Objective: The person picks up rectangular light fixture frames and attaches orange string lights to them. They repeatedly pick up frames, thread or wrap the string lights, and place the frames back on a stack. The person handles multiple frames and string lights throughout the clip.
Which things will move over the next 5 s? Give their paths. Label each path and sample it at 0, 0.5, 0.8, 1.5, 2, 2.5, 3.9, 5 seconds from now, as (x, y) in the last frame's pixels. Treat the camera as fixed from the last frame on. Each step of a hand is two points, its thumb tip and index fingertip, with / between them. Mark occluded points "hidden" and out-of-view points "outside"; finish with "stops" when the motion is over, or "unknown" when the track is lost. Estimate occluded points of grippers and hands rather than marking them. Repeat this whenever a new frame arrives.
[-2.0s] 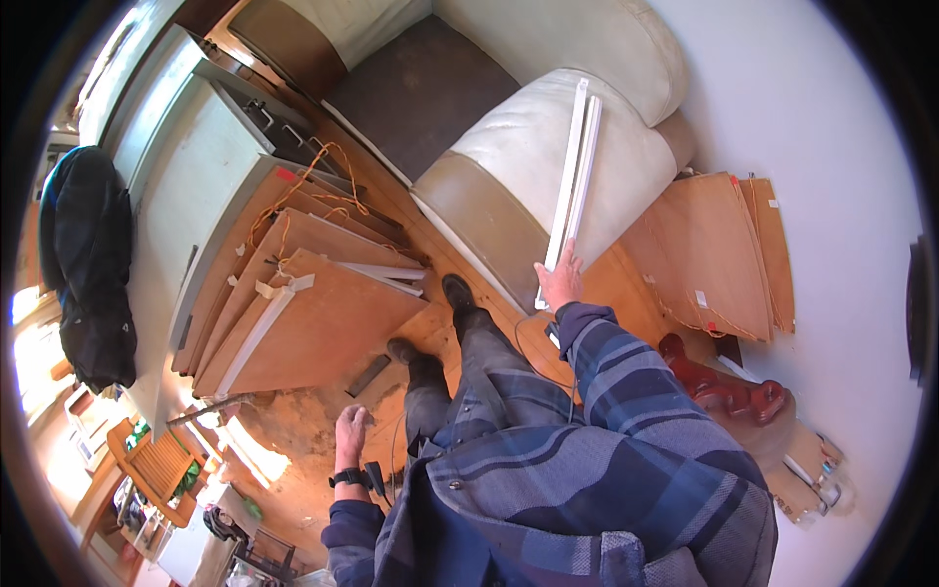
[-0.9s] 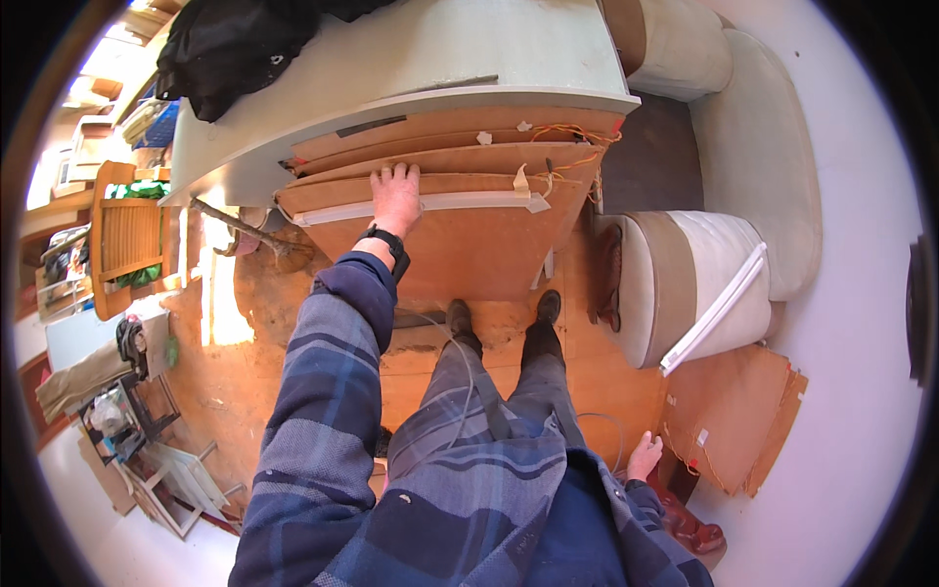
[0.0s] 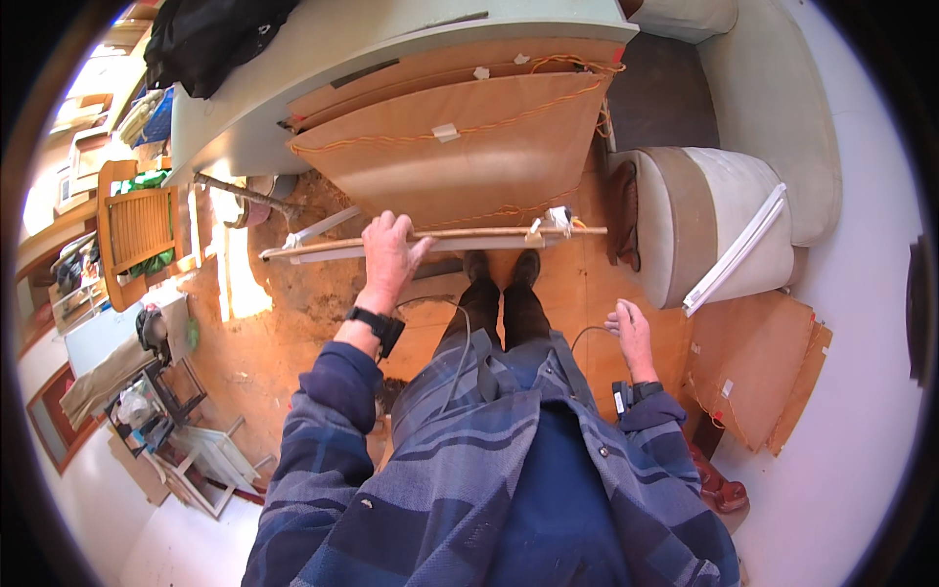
wood-backed glass panel with white edge strips: (440, 239) (438, 280) (442, 284) (435, 293) (455, 313) (458, 320) (533, 351) (648, 347)
left hand: (429, 241)/(408, 236) (436, 321)/(417, 315) (436, 332)/(416, 326) (441, 360)/(427, 347) (319, 341)/(306, 359) (334, 347)/(319, 359) (606, 319)/(599, 291) (745, 319)/(741, 294)
right hand: (621, 305)/(616, 302) (607, 286)/(592, 294) (581, 284)/(579, 290) (574, 313)/(586, 324) (578, 339)/(592, 353) (584, 366)/(589, 365) (532, 497)/(522, 497) (650, 476)/(638, 477)

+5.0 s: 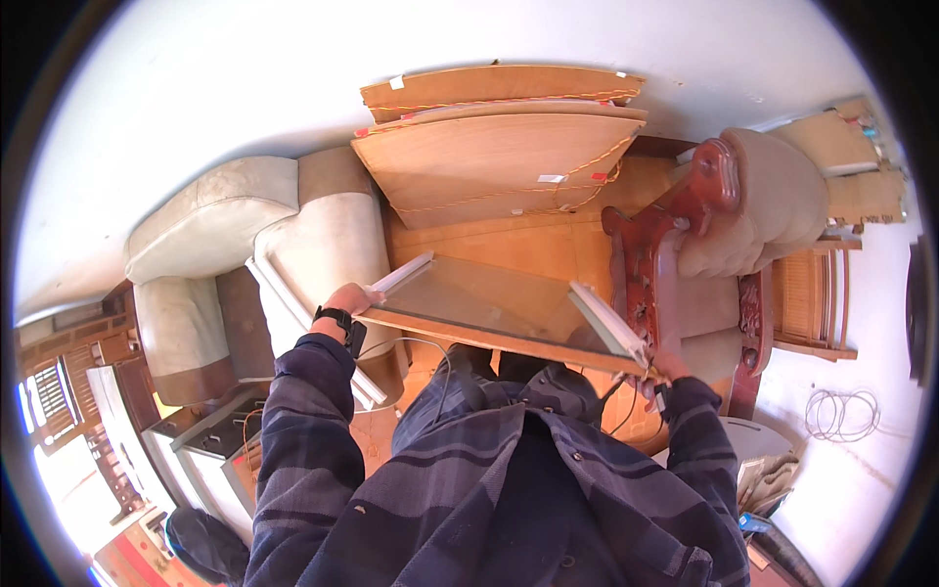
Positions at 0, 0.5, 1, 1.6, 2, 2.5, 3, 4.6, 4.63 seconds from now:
wood-backed glass panel with white edge strips: (502, 304) (503, 236) (511, 203) (484, 203) (480, 196) (483, 206) (474, 219) stops
long white edge strip: (293, 320) (293, 320) (293, 320) (293, 320) (293, 320) (300, 327) (285, 315) (485, 186) (486, 186)
long white edge strip: (304, 314) (304, 314) (304, 314) (304, 314) (304, 314) (311, 323) (293, 313) (494, 196) (495, 196)
left hand: (384, 297)/(363, 300) (389, 259)/(364, 276) (374, 214)/(358, 240) (379, 210)/(373, 225) (338, 253)/(319, 270) (333, 335)/(311, 348) (310, 324)/(300, 330) (497, 226)/(503, 213) (495, 224)/(501, 209)
right hand: (643, 347)/(648, 353) (638, 237)/(649, 247) (643, 200)/(645, 200) (578, 158)/(577, 153) (558, 178)/(555, 162) (561, 181)/(565, 177) (555, 217)/(553, 210) (586, 195)/(557, 177) (587, 195)/(559, 180)

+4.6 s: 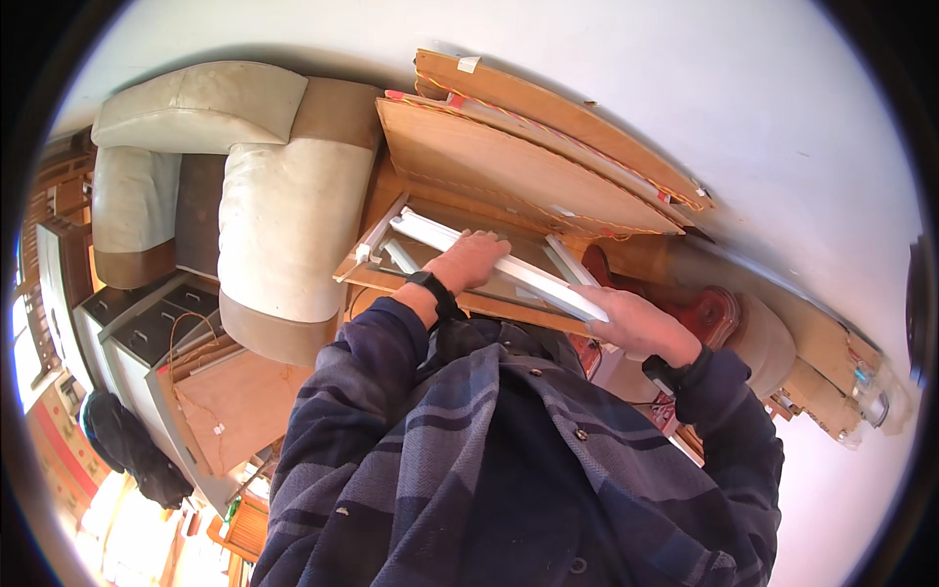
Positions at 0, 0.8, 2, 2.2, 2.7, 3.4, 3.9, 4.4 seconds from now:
wood-backed glass panel with white edge strips: (477, 282) (478, 259) (474, 260) (478, 262) (471, 260) stops
long white edge strip: (502, 264) (502, 187) (483, 178) (490, 180) (459, 171) (451, 164) (436, 166) (457, 176)
long white edge strip: (505, 271) (498, 196) (484, 194) (492, 194) (464, 183) (451, 174) (455, 184) (473, 195)
left hand: (488, 267)/(502, 252) (439, 254)/(427, 250) (445, 251)/(432, 248) (445, 254)/(431, 252) (444, 255)/(431, 254) (446, 253)/(434, 251) stops
right hand: (590, 328)/(575, 290) (573, 217)/(553, 203) (545, 192)/(540, 178) (550, 183)/(544, 176) (490, 159)/(493, 161) (521, 162)/(522, 153) (505, 154)/(504, 154) (533, 179)/(534, 170)

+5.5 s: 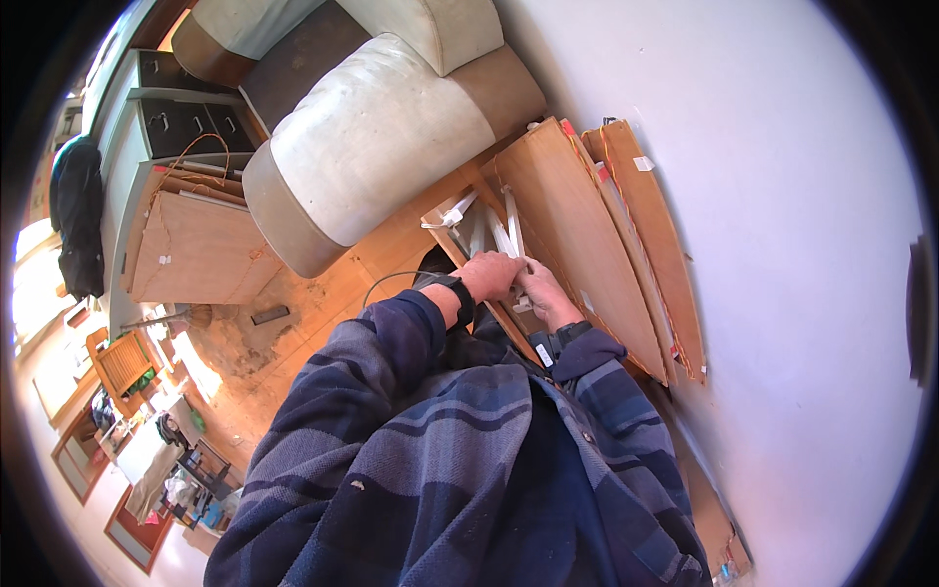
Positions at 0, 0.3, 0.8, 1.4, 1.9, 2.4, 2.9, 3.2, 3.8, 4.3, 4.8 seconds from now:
wood-backed glass panel with white edge strips: (496, 293) (497, 297) (516, 302) (519, 299) (501, 296) (501, 296) (511, 290) (518, 295) (559, 299) (586, 282) (521, 242)
long white edge strip: (514, 227) (515, 230) (545, 227) (549, 226) (535, 253) (535, 253) (535, 253) (535, 253) (535, 253) hidden hidden
long white edge strip: (502, 239) (503, 240) (507, 243) (504, 243) (510, 256) (497, 245) (521, 270) (517, 258) (517, 258) hidden hidden
left hand: (509, 290)/(520, 269) (506, 279)/(511, 266) (510, 281)/(509, 268) (509, 285)/(509, 268) (511, 290)/(518, 273) (503, 295)/(514, 281) (480, 311)/(488, 293) (477, 291)/(491, 278) (524, 255)/(541, 237) (453, 282)/(450, 252) (372, 349)/(368, 349)
right hand: (508, 271)/(504, 264) (516, 275)/(512, 262) (584, 302)/(577, 278) (579, 253)/(580, 240) (512, 285)/(517, 270) (516, 293)/(525, 286) (554, 320)/(561, 307) (591, 360)/(592, 362) (597, 367)/(602, 365) (607, 337)/(618, 324) (558, 342)/(560, 334)

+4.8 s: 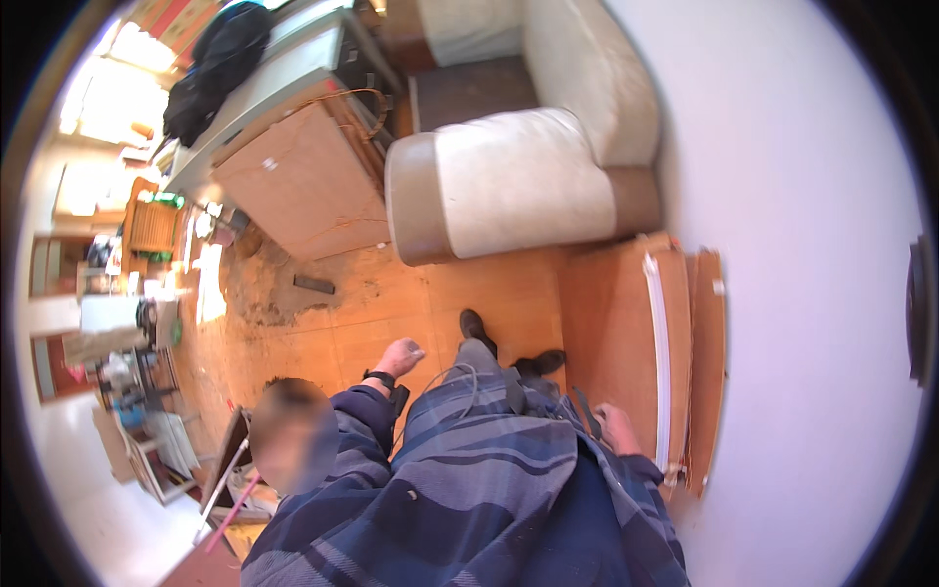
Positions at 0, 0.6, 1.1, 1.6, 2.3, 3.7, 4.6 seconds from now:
wood-backed panel tied with orange string: (305, 188) (305, 188) (305, 188) (305, 188) (305, 188) (305, 188) (270, 190)
left hand: (424, 351)/(417, 350) (366, 346)/(368, 350) (419, 434)/(427, 439) (350, 404)/(356, 407) (343, 416)/(349, 418) (275, 384)/(283, 386) (265, 387)/(274, 391)
right hand: (593, 416)/(596, 411) (578, 339)/(578, 343) (544, 254)/(545, 258) (456, 246)/(463, 249) (373, 235)/(383, 237) (304, 148)/(303, 132) (298, 133)/(299, 130)

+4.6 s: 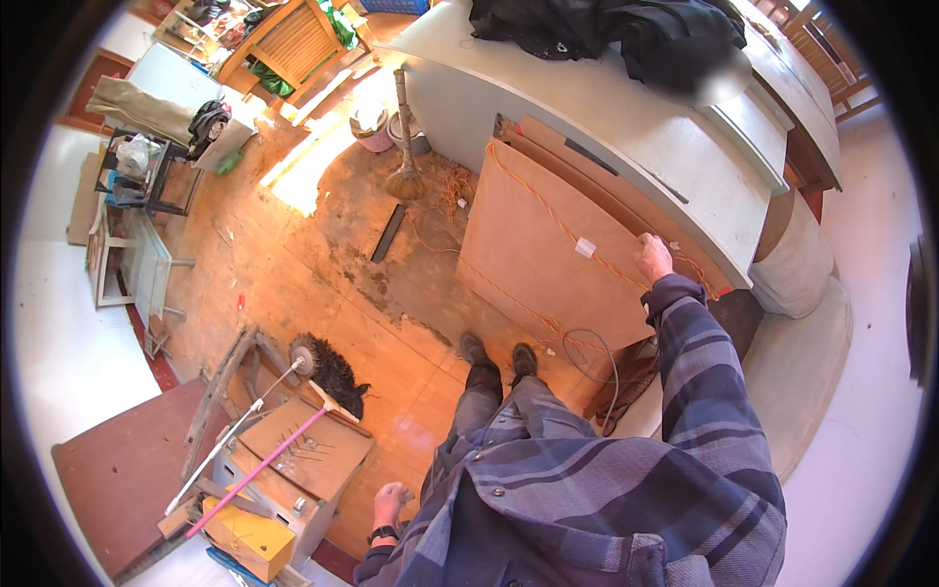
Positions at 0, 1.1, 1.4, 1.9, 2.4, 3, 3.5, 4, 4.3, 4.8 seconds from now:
wood-backed panel tied with orange string: (550, 257) (494, 348) (485, 364) (489, 368) (489, 369) (482, 360) (475, 339) (462, 326) (434, 303) (404, 278)
left hand: (401, 485)/(404, 486) (350, 272)/(354, 280) (381, 290)/(379, 303) (370, 295)/(363, 305) (395, 318)/(391, 305) (398, 305)/(395, 299) (457, 373)/(497, 343) (427, 354)/(470, 343) (390, 304)/(411, 285) (316, 223)/(325, 206)
right hand: (641, 250)/(639, 239) (535, 412)/(540, 412) (512, 434)/(516, 434) (597, 454)/(602, 455) (601, 461)/(581, 462) (585, 447)/(578, 445) (547, 404)/(549, 400) (542, 395)/(528, 384) (568, 397)/(556, 396) (562, 370)/(553, 372)

